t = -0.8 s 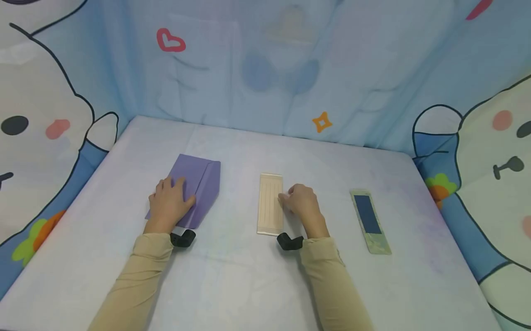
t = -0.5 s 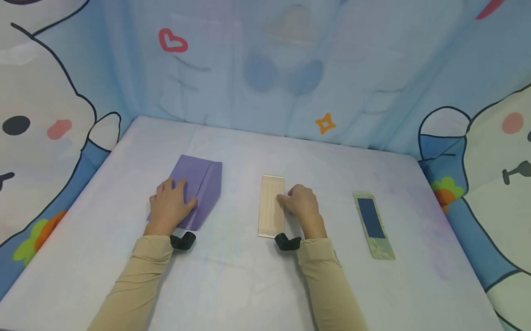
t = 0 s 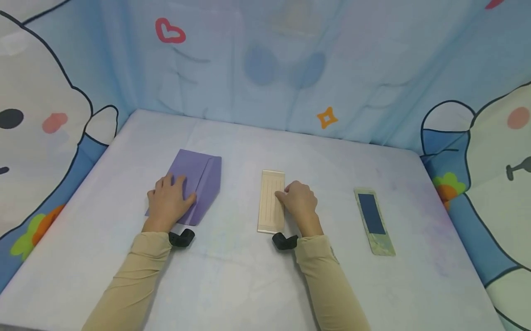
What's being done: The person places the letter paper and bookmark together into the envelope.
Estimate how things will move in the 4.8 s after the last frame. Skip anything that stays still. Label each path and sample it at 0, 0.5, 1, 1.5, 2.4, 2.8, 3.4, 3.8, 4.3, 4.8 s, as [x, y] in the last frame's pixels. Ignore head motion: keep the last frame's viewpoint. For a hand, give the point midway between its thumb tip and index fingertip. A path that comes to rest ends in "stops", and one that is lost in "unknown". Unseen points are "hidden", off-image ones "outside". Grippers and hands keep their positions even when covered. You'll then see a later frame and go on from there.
cream lined letter paper: [271, 202] [272, 202] [275, 200] [274, 200] [276, 199] [276, 197] [274, 192] [273, 189] [270, 185] [267, 182]
right hand: [296, 193] [293, 191] [293, 190] [298, 188] [300, 187] [301, 186] [301, 183] [301, 181] [297, 179] [295, 178]

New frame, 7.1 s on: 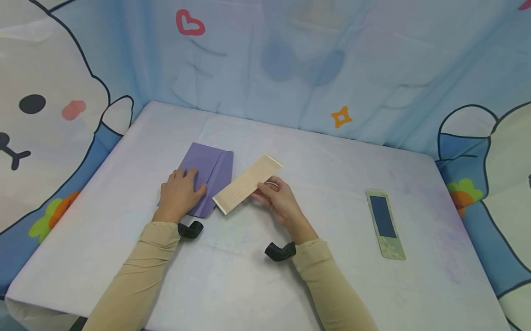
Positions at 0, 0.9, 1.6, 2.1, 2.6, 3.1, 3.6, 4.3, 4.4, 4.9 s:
cream lined letter paper: [247, 185] [232, 190] [231, 189] [228, 186] [225, 183] [223, 185] [221, 187] stops
right hand: [275, 181] [263, 187] [272, 178] [262, 182] [255, 186] [243, 191] [232, 203] stops

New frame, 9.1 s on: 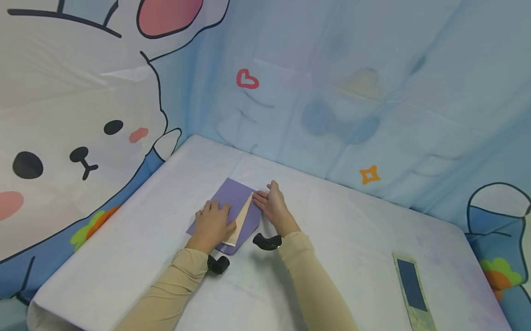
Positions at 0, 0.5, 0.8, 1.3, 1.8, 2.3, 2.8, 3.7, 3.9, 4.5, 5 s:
right hand: [285, 182] [282, 186] [279, 194] [276, 201] [270, 213] [262, 218] [261, 219] [252, 226] [257, 223] [261, 223] [263, 221]

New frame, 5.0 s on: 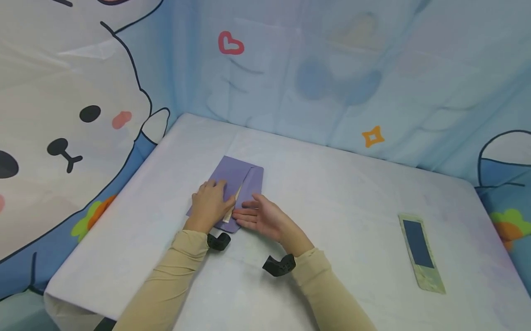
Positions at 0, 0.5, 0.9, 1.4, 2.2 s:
cream lined letter paper: [235, 200] [242, 189] [243, 188] [243, 186] hidden
right hand: [262, 198] [256, 201] [275, 184] [280, 174] [281, 168]

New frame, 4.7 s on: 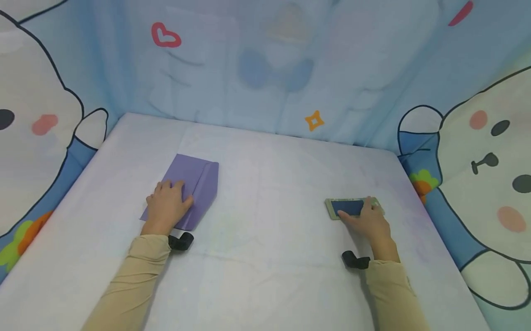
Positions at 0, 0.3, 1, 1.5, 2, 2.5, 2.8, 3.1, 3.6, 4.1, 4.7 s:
green bookmark with navy panel: [354, 208] [348, 206] [347, 205] [346, 205] [346, 205] [344, 204] [340, 204] [331, 202] [318, 193] [303, 188] [283, 180]
right hand: [367, 204] [357, 205] [362, 200] [361, 196] [361, 194] [363, 195] [360, 193] [352, 189] [339, 180] [325, 175] [312, 170]

